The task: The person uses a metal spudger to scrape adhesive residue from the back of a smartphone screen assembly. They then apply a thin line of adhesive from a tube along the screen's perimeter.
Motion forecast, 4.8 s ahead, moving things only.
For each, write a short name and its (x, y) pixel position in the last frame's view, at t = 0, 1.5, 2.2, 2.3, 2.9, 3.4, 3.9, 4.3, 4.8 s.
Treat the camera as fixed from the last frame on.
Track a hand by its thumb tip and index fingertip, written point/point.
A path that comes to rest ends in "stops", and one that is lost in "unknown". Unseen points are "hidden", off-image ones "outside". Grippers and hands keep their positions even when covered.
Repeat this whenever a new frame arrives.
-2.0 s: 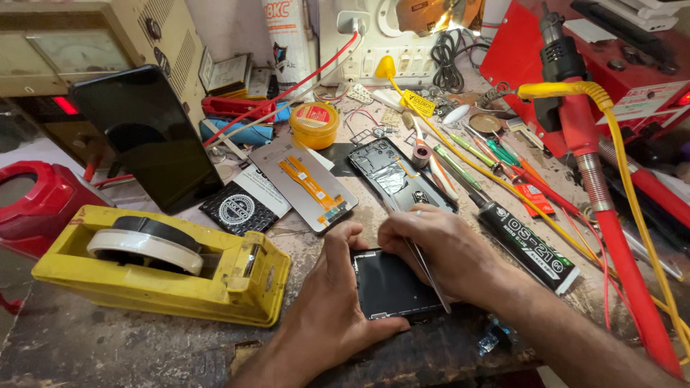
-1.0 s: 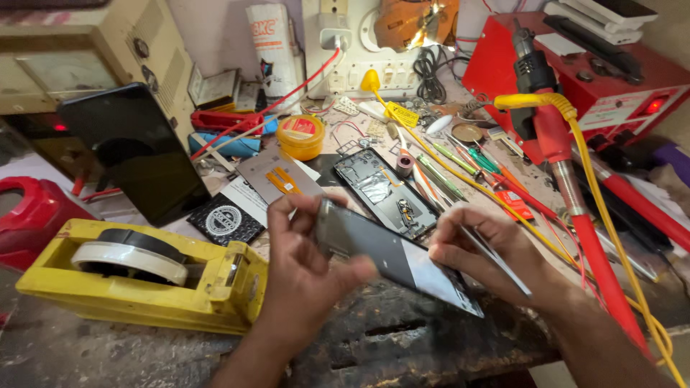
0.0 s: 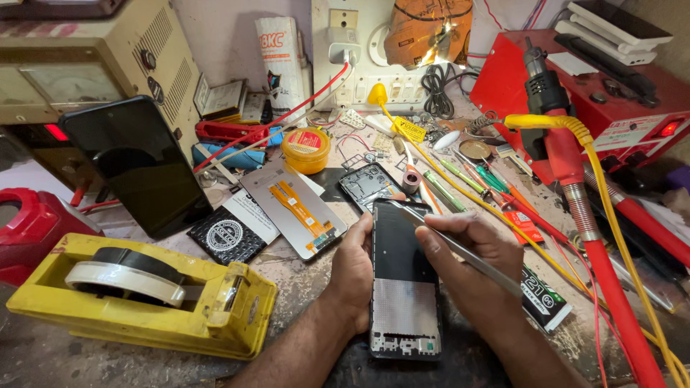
black and silver phone screen frame: (405, 279) (406, 285) (406, 292) (410, 301) (407, 217) (383, 244) (397, 249) stops
metal tweezers (spudger tool): (458, 249) (438, 274) (506, 229) (495, 225) (518, 253) (515, 344) (505, 368) (497, 365) (523, 350)
left hand: (372, 212)/(407, 209) (381, 220)/(412, 202) (394, 216)/(440, 232) (406, 224)/(456, 245) (330, 210)/(422, 199) (381, 221)/(424, 232) (396, 231)/(426, 249) (398, 232)/(425, 248) (393, 228)/(426, 240)
right hand: (422, 234)/(429, 219) (410, 252)/(409, 242) (471, 207)/(470, 186) (454, 218)/(448, 213) (482, 237)/(501, 225) (492, 331)/(498, 311) (485, 351)/(487, 335) (475, 346)/(478, 332) (483, 326)/(487, 305)

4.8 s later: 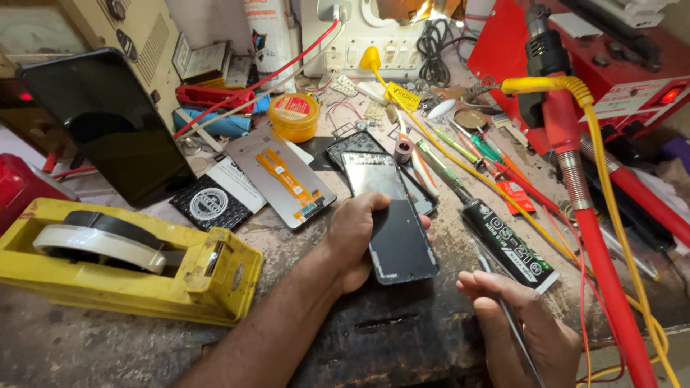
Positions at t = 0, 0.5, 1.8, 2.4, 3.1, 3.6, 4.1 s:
metal tweezers (spudger tool): (509, 316) (463, 270) (462, 266) (525, 243) (496, 258) (516, 317) (495, 322)
right hand: (471, 294)/(476, 274) (432, 259)/(442, 247) (436, 251)/(442, 233) (483, 231)/(483, 221) (447, 233)/(448, 221) (484, 298)/(495, 277) (472, 306)/(481, 292)

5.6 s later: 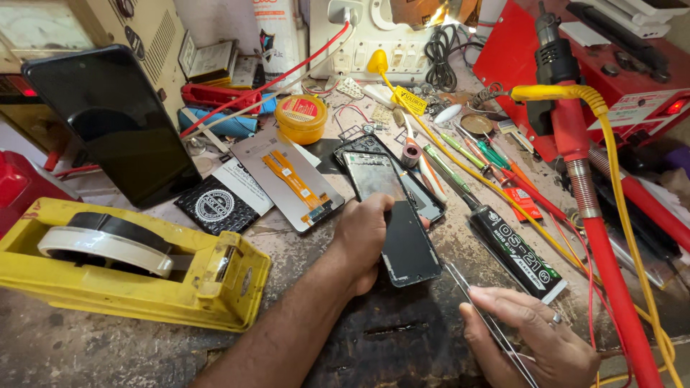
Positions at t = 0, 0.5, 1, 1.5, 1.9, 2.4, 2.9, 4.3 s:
black and silver phone screen frame: (392, 218) (397, 219) (399, 219) (400, 219) (400, 220) (401, 219) (401, 218) (366, 210)
metal tweezers (spudger tool): (491, 325) (487, 336) (479, 339) (473, 342) (467, 342) (469, 342) (471, 338) (493, 295)
left hand: (389, 202)/(420, 214) (397, 205)/(423, 224) (402, 210)/(426, 228) (403, 209)/(425, 227) (403, 209)/(426, 228) (401, 209)/(426, 228) (402, 210)/(426, 228) (366, 200)/(393, 212)
right hand: (470, 308)/(481, 290) (461, 316)/(467, 303) (452, 319)/(459, 305) (449, 322)/(458, 312) (444, 323)/(451, 309) (446, 316)/(453, 305) (447, 315)/(455, 303) (447, 267)/(449, 248)

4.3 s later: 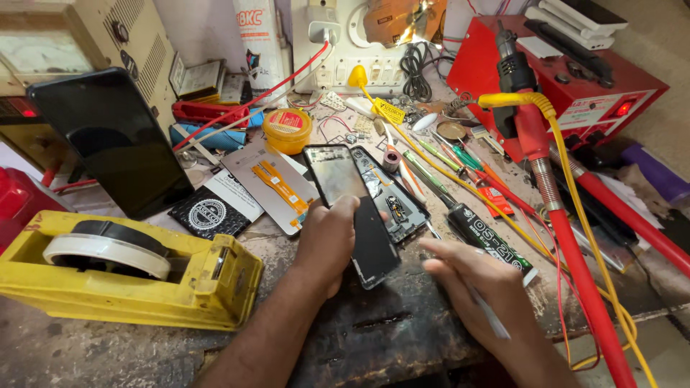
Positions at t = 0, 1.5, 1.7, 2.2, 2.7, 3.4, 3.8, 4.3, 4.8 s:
black and silver phone screen frame: (351, 213) (367, 216) (373, 211) stops
metal tweezers (spudger tool): (471, 286) (485, 309) (486, 311) (472, 317) (473, 318) (443, 317) (439, 315) (443, 318) (434, 284)
left hand: (351, 204)/(377, 215) (373, 213)/(388, 216) (379, 208)/(394, 210) (380, 206)/(395, 210) (380, 208)/(392, 211) (381, 208)/(386, 216) (379, 206)/(382, 219) stops
right hand: (429, 263)/(429, 245) (443, 293)/(445, 273) (446, 286)/(448, 272) (438, 292)/(442, 275) (439, 293)/(444, 278) (421, 296)/(424, 281) (420, 294)/(421, 275) (423, 300)/(425, 283) (414, 267)/(416, 251)

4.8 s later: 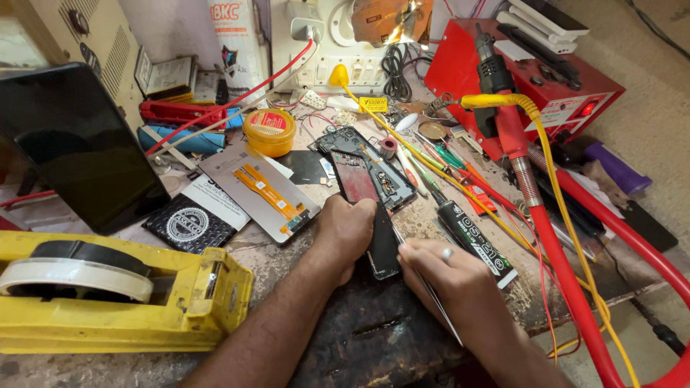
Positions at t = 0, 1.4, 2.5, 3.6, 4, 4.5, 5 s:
metal tweezers (spudger tool): (427, 285) (411, 237) (412, 194) (428, 195) (436, 211) (429, 220) (431, 203)
left hand: (370, 206)/(366, 219) (371, 211)/(374, 219) (372, 214)/(381, 217) (371, 211)/(378, 217) (370, 213)/(379, 220) (370, 215)/(376, 222) (372, 215)/(384, 218)
right hand: (406, 268)/(408, 253) (389, 219)/(393, 209) (391, 189)/(392, 179) (397, 185)/(396, 176) (403, 200)/(399, 189) (399, 206)/(398, 197) (399, 192)/(399, 182)

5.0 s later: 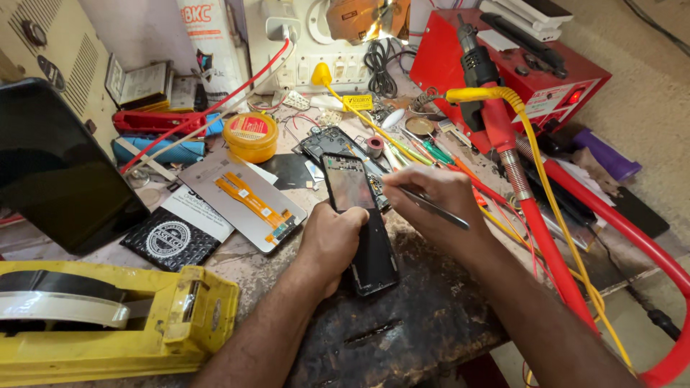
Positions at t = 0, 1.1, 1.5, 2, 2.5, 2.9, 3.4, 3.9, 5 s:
black and silver phone screen frame: (360, 223) (357, 220) (357, 221) (358, 219) (356, 220) (359, 222) (359, 222) (357, 221) (367, 202)
metal tweezers (spudger tool): (420, 202) (436, 232) (437, 245) (441, 239) (425, 218) (402, 196) (411, 216) (396, 198) (408, 207)
left hand: (362, 217)/(374, 219) (359, 214)/(367, 221) (358, 215)/(366, 217) (359, 213)/(362, 222) (361, 213)/(373, 217) (363, 214)/(368, 217) (363, 214)/(368, 225) (362, 213)/(368, 225) (369, 199)/(382, 193)
right hand: (388, 192)/(387, 181) (398, 222)/(399, 211) (404, 236)/(404, 226) (403, 230)/(401, 220) (394, 208)/(392, 198) (377, 198)/(387, 195) (382, 215)/(390, 204) (377, 200)/(384, 189) (386, 188)/(399, 185)

